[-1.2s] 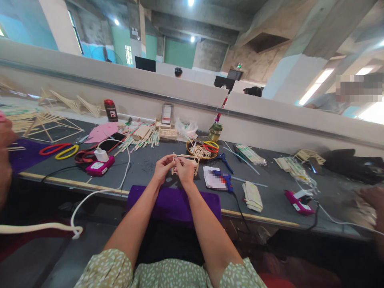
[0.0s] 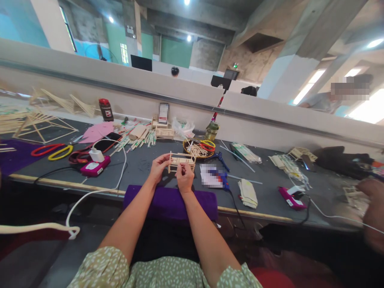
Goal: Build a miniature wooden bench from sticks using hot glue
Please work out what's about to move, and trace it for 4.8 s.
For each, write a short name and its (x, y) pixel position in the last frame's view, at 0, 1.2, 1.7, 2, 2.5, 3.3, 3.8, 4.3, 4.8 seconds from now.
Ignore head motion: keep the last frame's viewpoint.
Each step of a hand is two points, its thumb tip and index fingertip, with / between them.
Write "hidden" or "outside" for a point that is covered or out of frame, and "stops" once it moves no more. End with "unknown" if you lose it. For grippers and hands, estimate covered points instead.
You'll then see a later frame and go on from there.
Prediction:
right hand: (179, 166)/(178, 166) (192, 162)/(190, 162) (191, 162)/(190, 162) (192, 163)/(190, 163) (191, 163)/(190, 164) (192, 163)/(190, 164) (189, 164)/(187, 165) (173, 161)/(171, 160) (172, 160)/(171, 161)

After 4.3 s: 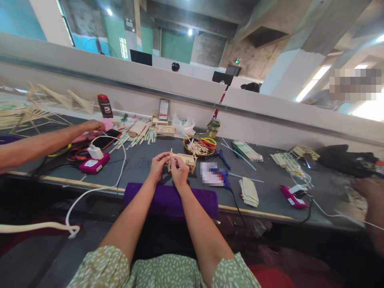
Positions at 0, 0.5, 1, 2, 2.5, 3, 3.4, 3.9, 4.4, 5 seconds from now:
right hand: (173, 159)/(171, 158) (173, 158)/(171, 158) (173, 158)/(171, 159) (174, 161)/(172, 161) (175, 161)/(173, 161) (174, 162)/(173, 164) (175, 162)/(173, 164) (177, 165)/(175, 164) (177, 165)/(175, 164) (174, 164)/(174, 162)

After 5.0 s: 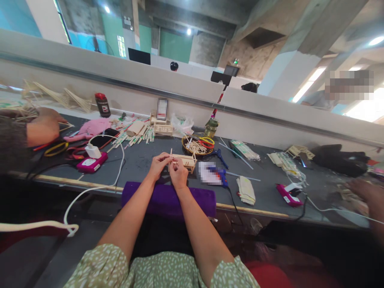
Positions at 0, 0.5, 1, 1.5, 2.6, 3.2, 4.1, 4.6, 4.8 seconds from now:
miniature wooden stick bench: (184, 162) (184, 162) (185, 163) (176, 162) (183, 163) (184, 162) (178, 157) stops
left hand: (172, 159)/(173, 159) (172, 159)/(173, 159) (172, 160)/(173, 159) (171, 159)/(173, 156) (174, 164)/(172, 156) (174, 160)/(173, 159) (169, 155)/(168, 154) stops
right hand: (173, 163)/(172, 161) (173, 162)/(172, 162) (172, 163)/(171, 163) (178, 151)/(179, 153) (201, 159)/(201, 160) (205, 163)/(204, 163) (194, 159)/(193, 159) (190, 154)/(190, 156) (192, 153)/(191, 155)

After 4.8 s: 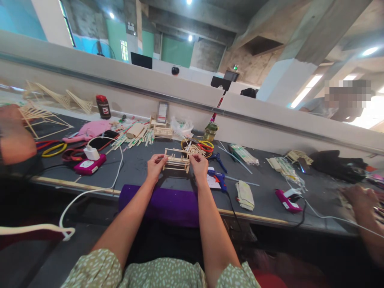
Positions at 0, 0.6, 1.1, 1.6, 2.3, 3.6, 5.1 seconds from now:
left hand: (167, 158)/(165, 157) (169, 159)/(165, 152) (171, 160)/(170, 155) (176, 162)/(170, 154) (181, 166)/(176, 157) (168, 158)/(166, 155) (169, 159)/(167, 157)
right hand: (191, 156)/(190, 159) (189, 158)/(190, 160) (189, 157)/(189, 160) (187, 160)/(186, 162) (188, 158)/(187, 159) (183, 163)/(184, 164) (167, 154)/(167, 154)

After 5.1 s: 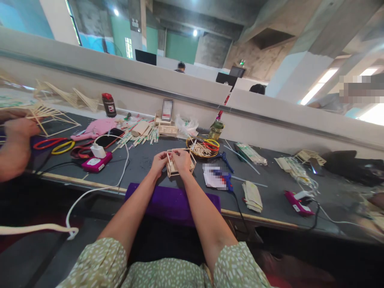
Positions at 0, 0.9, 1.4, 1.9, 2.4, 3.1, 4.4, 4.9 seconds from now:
left hand: (174, 157)/(172, 155) (173, 156)/(172, 155) (173, 156)/(172, 156) (173, 157)/(172, 156) (172, 158)/(172, 156) (171, 153)/(172, 155) (172, 152)/(170, 153) (172, 151)/(167, 145)

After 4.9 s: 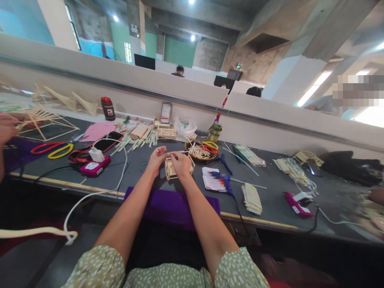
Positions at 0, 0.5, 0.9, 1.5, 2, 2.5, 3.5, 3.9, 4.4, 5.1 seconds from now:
miniature wooden stick bench: (178, 166) (178, 166) (178, 166) (178, 166) (178, 166) (178, 166) (178, 166) (178, 166) (178, 166) (180, 175)
red-handled scissors: (208, 148) (208, 148) (208, 148) (208, 148) (208, 148) (208, 148) (208, 148) (205, 147) (201, 149) (203, 169)
left hand: (171, 154)/(166, 149) (174, 154)/(172, 153) (161, 160)/(161, 159) (164, 163)/(165, 162) (166, 162)/(168, 160) (176, 161)/(178, 159) (171, 147)/(175, 146) (169, 149)/(171, 148) (166, 147)/(166, 149) (173, 155)/(171, 156)
right hand: (172, 155)/(170, 154) (172, 159)/(168, 157) (196, 166)/(193, 167) (190, 166)/(189, 169) (183, 164)/(182, 165) (180, 159)/(176, 160) (191, 142)/(189, 142) (207, 147)/(206, 141) (197, 148)/(199, 144) (199, 168)/(199, 163)

